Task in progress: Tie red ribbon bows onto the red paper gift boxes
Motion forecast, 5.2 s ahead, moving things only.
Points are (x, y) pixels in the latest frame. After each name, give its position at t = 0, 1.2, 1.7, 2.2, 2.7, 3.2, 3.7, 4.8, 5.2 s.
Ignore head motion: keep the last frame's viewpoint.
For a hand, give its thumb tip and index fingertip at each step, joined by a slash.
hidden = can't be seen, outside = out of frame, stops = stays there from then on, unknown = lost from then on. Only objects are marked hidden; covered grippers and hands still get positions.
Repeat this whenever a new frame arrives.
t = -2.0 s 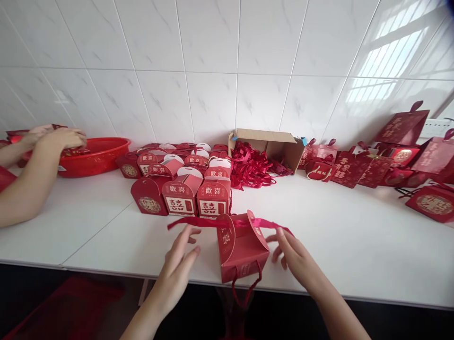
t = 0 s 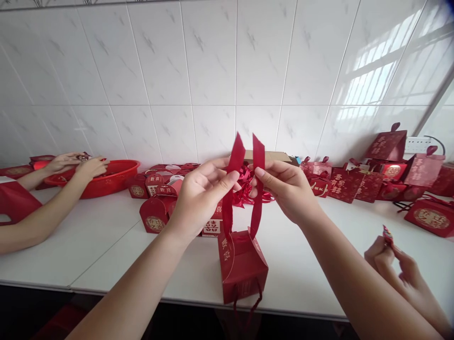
red satin ribbon: (241, 227) (239, 205) (240, 246) (244, 246) (244, 250) (246, 248) (250, 237) (243, 238) (245, 234)
left hand: (239, 173)/(238, 165) (204, 196)/(200, 179) (201, 256)/(199, 249) (235, 252)/(225, 240) (236, 255)/(211, 265) (247, 257)/(239, 228) (243, 231)/(237, 208) (247, 233)/(246, 242) (245, 242)/(244, 232)
right hand: (258, 171)/(249, 171) (280, 201)/(268, 200) (281, 227)/(278, 222) (253, 239)/(259, 242) (261, 246)/(270, 265) (274, 248)/(278, 265) (255, 250)/(247, 244) (242, 252)/(236, 253) (242, 239)/(248, 257)

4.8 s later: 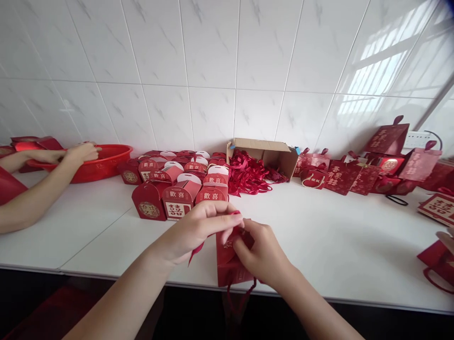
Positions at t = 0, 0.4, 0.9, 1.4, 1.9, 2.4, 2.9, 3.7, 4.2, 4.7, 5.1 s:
red satin ribbon: (238, 225) (240, 221) (240, 223) (239, 226) (242, 225) (243, 229) (237, 231) (231, 239) (233, 244) (235, 245) (242, 241)
left hand: (243, 219)/(241, 229) (240, 228)/(239, 219) (234, 229)/(230, 229) (235, 226)/(232, 228) (235, 229)/(235, 226) (232, 233)/(235, 235) (231, 231)/(235, 234) (224, 230)/(229, 232) (232, 222)/(228, 235) (245, 229)/(240, 239) (244, 235)/(221, 238)
right hand: (237, 238)/(231, 239) (237, 225)/(242, 243) (240, 226)/(244, 218) (241, 232)/(236, 234) (240, 223)/(238, 240) (253, 235)/(247, 232) (241, 228)/(245, 226) (253, 241)/(229, 249) (251, 244)/(231, 252) (254, 241)/(238, 250) (258, 230)/(267, 231)

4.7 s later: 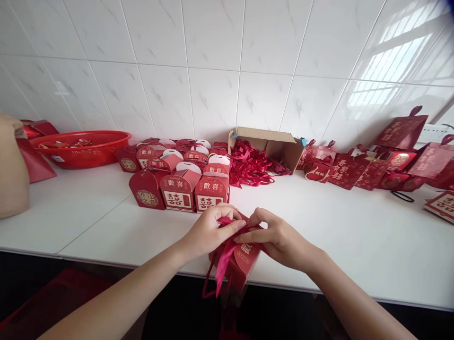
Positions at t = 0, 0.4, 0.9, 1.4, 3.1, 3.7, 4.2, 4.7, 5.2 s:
red paper gift box with cord handle: (235, 255) (237, 254) (236, 254) (236, 256) (390, 175) stops
red satin ribbon: (234, 236) (241, 233) (241, 230) (241, 232) (404, 168) stops
plain red tapered paper gift bag: (35, 162) (35, 162) (35, 162) (35, 162) (35, 162) (35, 162) (35, 162) (225, 248) (269, 217)
left hand: (245, 221)/(240, 231) (244, 227)/(219, 230) (242, 222)/(235, 233) (244, 232)/(240, 231) (213, 287)/(227, 270) (213, 288)/(229, 274) (118, 213)/(57, 203) unknown
right hand: (254, 234)/(237, 242) (259, 222)/(268, 223) (260, 224)/(268, 225) (263, 227)/(274, 229) unknown

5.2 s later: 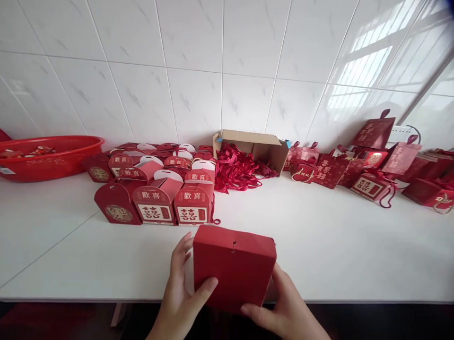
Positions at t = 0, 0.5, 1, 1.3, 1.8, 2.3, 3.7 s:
plain red tapered paper gift bag: (233, 267) (430, 198) stops
red paper gift box with cord handle: (194, 204) (194, 204) (194, 204) (194, 204) (216, 211) (223, 219) (230, 231)
left hand: (210, 270)/(192, 238) (211, 266)/(202, 241) (209, 266)/(205, 245) (204, 235)/(187, 205) (222, 222)/(217, 203) (217, 231)/(223, 210) unknown
right hand: (247, 306)/(249, 252) (317, 248)/(343, 245) (317, 250)/(334, 247) (316, 252)/(333, 245) (299, 247)/(295, 236) (236, 192)/(238, 185) outside/(263, 338)

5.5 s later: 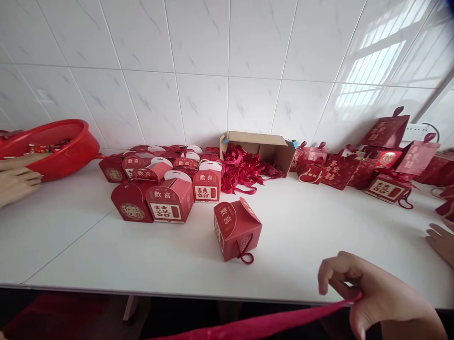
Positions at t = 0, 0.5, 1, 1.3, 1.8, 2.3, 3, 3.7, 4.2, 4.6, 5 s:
red paper gift box with cord handle: (237, 230) (237, 230) (237, 230) (239, 228) (230, 248) (232, 251) (228, 254) (225, 252) (225, 253) (231, 257) (233, 257)
red satin ribbon: (255, 324) (262, 293) (319, 279) (327, 279) (296, 279) (282, 278) (241, 234) (245, 231) (265, 243) (265, 259) (264, 258)
right hand: outside/(327, 295) (379, 243)/(381, 242) (370, 215)/(368, 221) (333, 220)/(327, 223) (268, 232)/(273, 254) (245, 228)/(258, 247) (257, 195)/(255, 204) (280, 206)/(270, 210) (339, 193)/(314, 195) (225, 230)/(229, 242) (218, 232)/(217, 241)

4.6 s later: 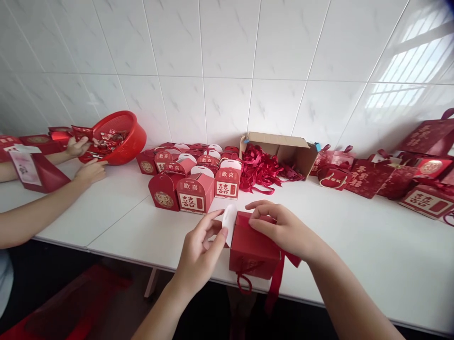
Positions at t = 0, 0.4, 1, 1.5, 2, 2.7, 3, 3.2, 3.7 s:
red satin ribbon: (285, 253) (285, 251) (284, 247) (283, 245) (281, 251) (255, 219) stops
left hand: (227, 227)/(226, 213) (228, 231)/(218, 209) (227, 234)/(216, 211) (229, 235)/(217, 213) (231, 243)/(229, 223) (185, 235)/(183, 231) (236, 218)/(237, 230) (241, 220)/(237, 236) (222, 220)/(208, 235)
right hand: (250, 220)/(253, 231) (244, 221)/(242, 229) (241, 215)/(237, 221) (238, 217)/(235, 221) (237, 215)/(233, 222) (290, 231)/(284, 211) (281, 238)/(273, 234) (286, 237)/(278, 252) (295, 233)/(287, 230)

